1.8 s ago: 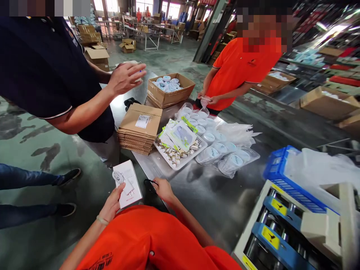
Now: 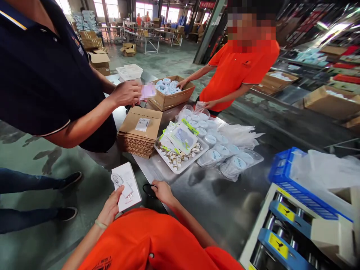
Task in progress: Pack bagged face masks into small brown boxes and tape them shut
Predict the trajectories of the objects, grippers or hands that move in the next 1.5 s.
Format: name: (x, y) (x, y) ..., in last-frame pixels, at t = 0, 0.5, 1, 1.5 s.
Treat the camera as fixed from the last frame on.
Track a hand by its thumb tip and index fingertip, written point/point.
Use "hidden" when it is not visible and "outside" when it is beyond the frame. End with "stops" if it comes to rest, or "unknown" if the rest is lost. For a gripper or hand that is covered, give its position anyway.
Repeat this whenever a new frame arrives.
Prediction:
white printed booklet: (126, 186) (126, 184) (125, 185) (105, 189)
left hand: (127, 187)/(127, 184) (127, 185)/(127, 182) (126, 185)/(126, 182) (103, 188)/(105, 187)
right hand: (153, 188)/(151, 187) (153, 187)/(150, 186) (153, 188)/(150, 186) (137, 181)/(136, 182)

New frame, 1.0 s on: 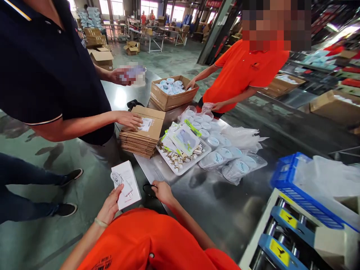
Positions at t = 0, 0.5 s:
white printed booklet: (126, 184) (105, 188)
left hand: (127, 185)/(126, 182) (104, 187)/(106, 186)
right hand: (154, 188)/(151, 187) (138, 182)/(137, 182)

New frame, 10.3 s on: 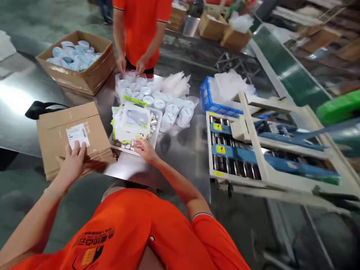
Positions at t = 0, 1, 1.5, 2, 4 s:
small brown cardboard box with label: hidden (182, 131) (199, 161) (192, 161) (183, 156)
right hand: (134, 150)/(134, 144) (206, 155)/(200, 149) (208, 166)/(206, 162) (197, 179)/(189, 172) (192, 165)/(192, 165)

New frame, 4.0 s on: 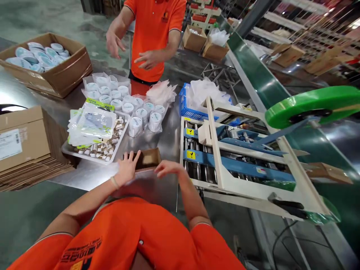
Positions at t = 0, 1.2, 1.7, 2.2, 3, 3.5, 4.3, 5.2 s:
small brown cardboard box with label: (144, 160) (148, 165) (146, 161) (139, 164) (132, 159) (126, 160) (130, 162) (140, 160)
bagged white round tubs: hidden (149, 159) (144, 162) (140, 165) (137, 161) (137, 161) (137, 161) hidden
white and green face mask packet: (97, 121) (97, 121) (97, 121) (97, 121) (97, 121) (95, 121) (143, 132) (141, 149)
left hand: (134, 170)/(138, 149) (143, 169)/(142, 151) (140, 170)/(138, 168) (135, 177)/(133, 176) (127, 172)/(127, 170) (129, 172)/(128, 170) (123, 153)/(124, 150) unknown
right hand: (150, 169)/(152, 169) (157, 155)/(161, 162) unknown

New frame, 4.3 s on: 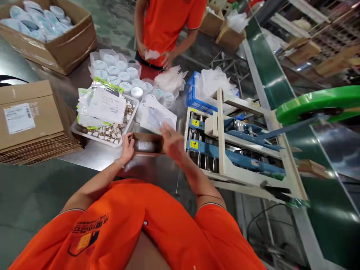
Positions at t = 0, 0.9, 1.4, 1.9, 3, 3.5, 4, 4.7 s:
small brown cardboard box with label: (147, 145) (155, 144) (158, 146) (173, 141) hidden hidden hidden (325, 173)
small brown cardboard box with label: (27, 115) (27, 115) (27, 115) (27, 115) (27, 115) (21, 117) (67, 121) (162, 157)
white and green face mask packet: (157, 118) (151, 135) (149, 142) hidden hidden hidden hidden hidden
right hand: (163, 136)/(157, 130) (160, 139)/(159, 139) (156, 141)/(157, 131) (157, 154)/(165, 141) (181, 158)/(179, 158) (141, 130)/(138, 130) (95, 116)/(98, 117) (175, 158)/(172, 155)

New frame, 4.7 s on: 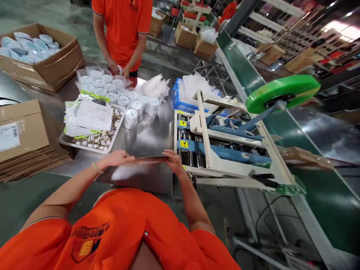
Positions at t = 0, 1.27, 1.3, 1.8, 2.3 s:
small brown cardboard box with label: (151, 159) (157, 156) (156, 157) (151, 155) (140, 154)
left hand: (138, 158)/(124, 163) (151, 157)/(147, 154) (151, 156)/(148, 151) (147, 147)/(135, 136) (132, 161)/(136, 146)
right hand: (163, 158)/(161, 155) (155, 156)/(153, 156) (155, 156)/(153, 154) (151, 162)/(157, 147) (144, 170)/(144, 168)

